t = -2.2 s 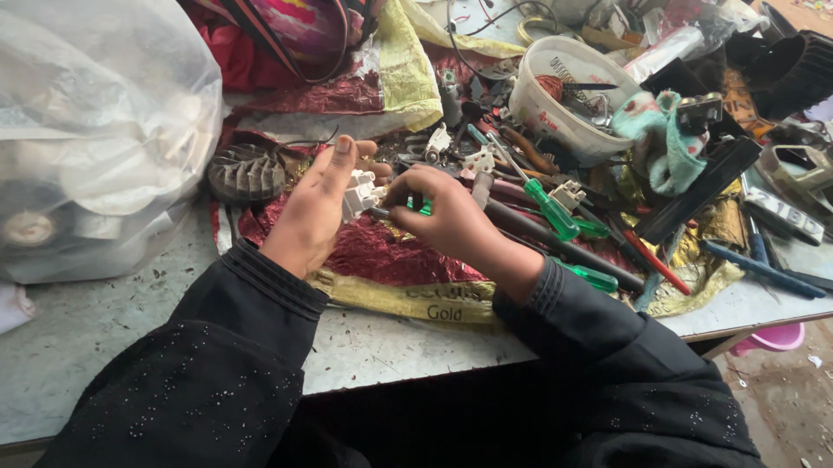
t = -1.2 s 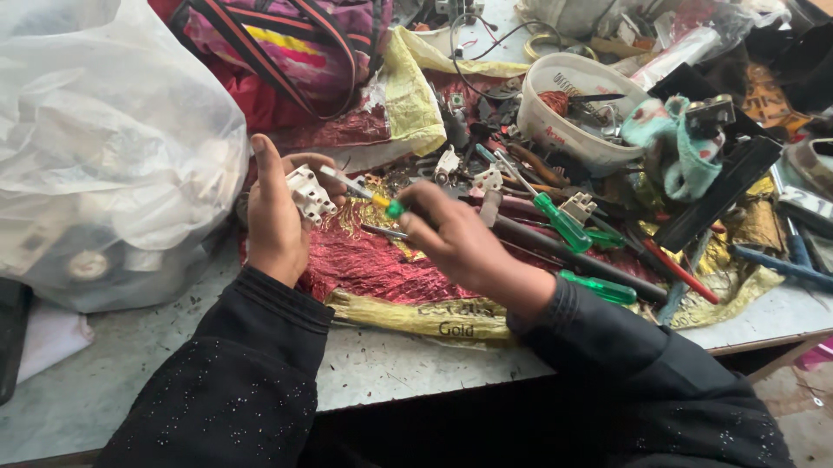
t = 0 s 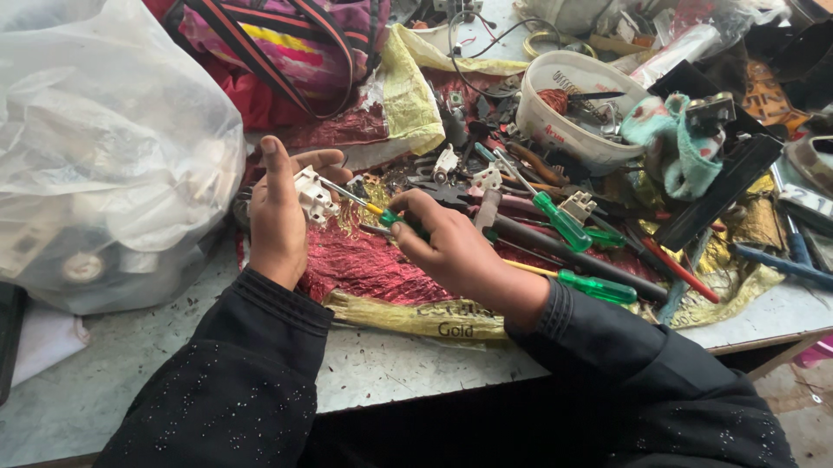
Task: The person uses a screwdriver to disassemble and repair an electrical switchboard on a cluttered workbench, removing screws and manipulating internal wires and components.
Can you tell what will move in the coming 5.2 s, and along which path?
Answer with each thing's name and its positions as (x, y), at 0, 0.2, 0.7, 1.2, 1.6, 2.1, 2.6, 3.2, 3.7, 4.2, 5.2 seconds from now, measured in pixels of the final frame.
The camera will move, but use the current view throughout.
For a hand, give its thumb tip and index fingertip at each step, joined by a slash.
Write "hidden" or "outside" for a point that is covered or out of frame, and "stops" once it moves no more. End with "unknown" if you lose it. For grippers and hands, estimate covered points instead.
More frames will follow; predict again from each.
white plastic switch body: (314, 195) (315, 196) (325, 199) (324, 202) (323, 202) (327, 207) (327, 205) (327, 202) (330, 202) (330, 203) (373, 223)
green screwdriver with yellow collar: (377, 212) (380, 212) (384, 208) (384, 207) (379, 202) (387, 205) (386, 206) (386, 202) (388, 201) (391, 202) (437, 183)
left hand: (262, 142)/(334, 160) (266, 142)/(336, 160) (288, 149)/(343, 165) (287, 150)/(346, 170) (288, 150)/(345, 172) (298, 154)/(348, 174) (298, 154)/(347, 175) (298, 152)/(347, 173) (302, 152)/(349, 173) (304, 152)/(351, 174) (361, 183)/(388, 178)

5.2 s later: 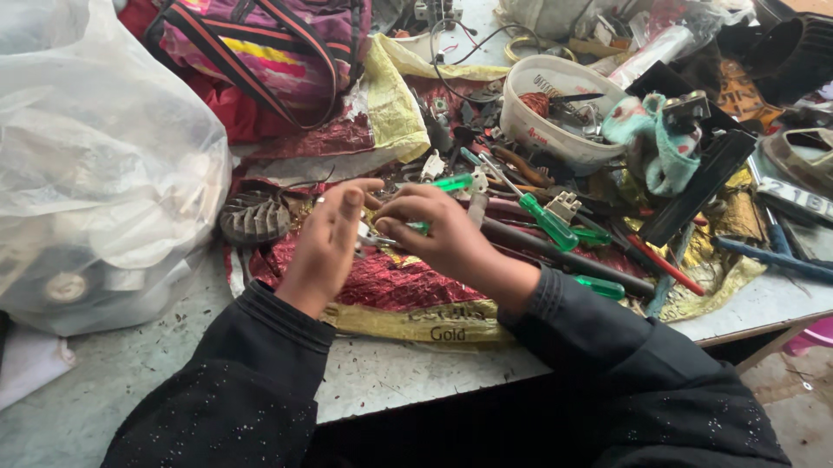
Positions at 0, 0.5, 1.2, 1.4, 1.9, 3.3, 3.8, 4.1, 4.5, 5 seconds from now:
white plastic switch body: (364, 231) (378, 220) (382, 222) (382, 222) (384, 220) (310, 204) (315, 208) (313, 207) (306, 200) (304, 183)
left hand: (351, 191)/(377, 186) (370, 202)/(386, 186) (374, 207)/(380, 174) (375, 208)/(381, 176) (377, 208)/(383, 176) (274, 165)/(301, 171) (288, 159)/(322, 170) (282, 158)/(317, 168) (269, 155)/(302, 165) (288, 161)/(296, 162)
right hand: (382, 230)/(381, 220) (382, 229)/(380, 219) (382, 222)/(379, 222) (383, 227)/(380, 223) (383, 228)/(383, 224) (392, 270)/(390, 254) (390, 251)/(371, 237) (388, 257)/(366, 252) (405, 284)/(396, 277) (458, 232)/(453, 223)

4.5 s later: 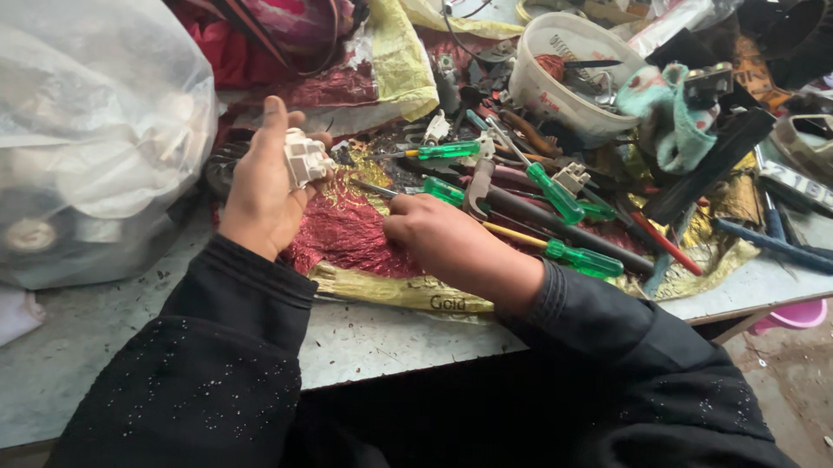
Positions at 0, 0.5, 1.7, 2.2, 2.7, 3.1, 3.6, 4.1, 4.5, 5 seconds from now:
white plastic switch body: (306, 157) (303, 139) hidden hidden hidden hidden (351, 143) (344, 148) (342, 158) (355, 168)
left hand: (268, 104)/(301, 118) (287, 112)/(294, 114) (411, 281)/(410, 285) (416, 284)/(413, 289) (407, 270)/(406, 275) (396, 194)/(408, 196) (326, 112)/(369, 113) (322, 123)/(359, 121) (322, 131)/(357, 130) (337, 143)/(366, 154)
right hand: (408, 253)/(399, 245) (470, 201)/(465, 190) (731, 415)/(732, 402) (731, 405)/(722, 381) (760, 394)/(719, 380) (779, 398)/(754, 392) (668, 296)/(696, 268) (345, 182)/(341, 133) (354, 179)/(350, 143) (367, 176)/(359, 153)

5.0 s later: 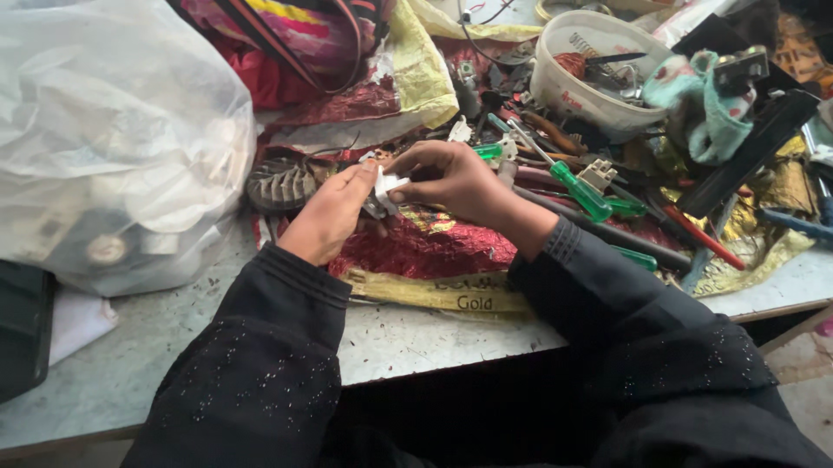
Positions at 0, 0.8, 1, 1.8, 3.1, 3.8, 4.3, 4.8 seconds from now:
white plastic switch body: (387, 187) (401, 183) (400, 198) hidden hidden hidden hidden hidden
small metal switch contacts: hidden hidden hidden (369, 173) (374, 160) (397, 177) (399, 190) (397, 182)
left hand: (370, 165)/(397, 173) (373, 188)/(374, 164) (371, 200)/(378, 179) (372, 185)/(367, 179) (364, 168)/(370, 153) (373, 173)/(379, 150) (387, 184)/(397, 154) (380, 176)/(385, 158)
right hand: (398, 195)/(390, 173) (412, 199)/(398, 174) (405, 206)/(391, 181) (416, 238)/(397, 222) (388, 220)/(382, 192) (411, 181)/(394, 155) (404, 195)/(386, 162) (406, 191)/(389, 154)

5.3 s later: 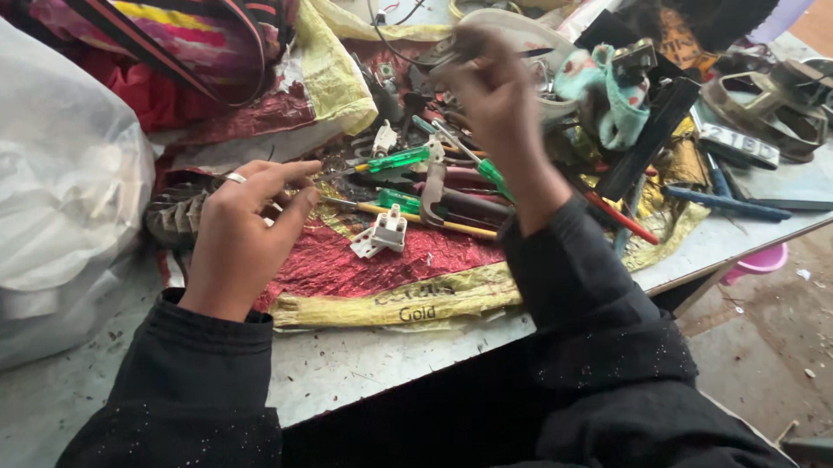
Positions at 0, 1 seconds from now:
white plastic switch body: (389, 229) (364, 190)
left hand: (313, 193)/(314, 164) (287, 191)/(289, 172)
right hand: (445, 73)/(451, 37) (373, 180)/(351, 167)

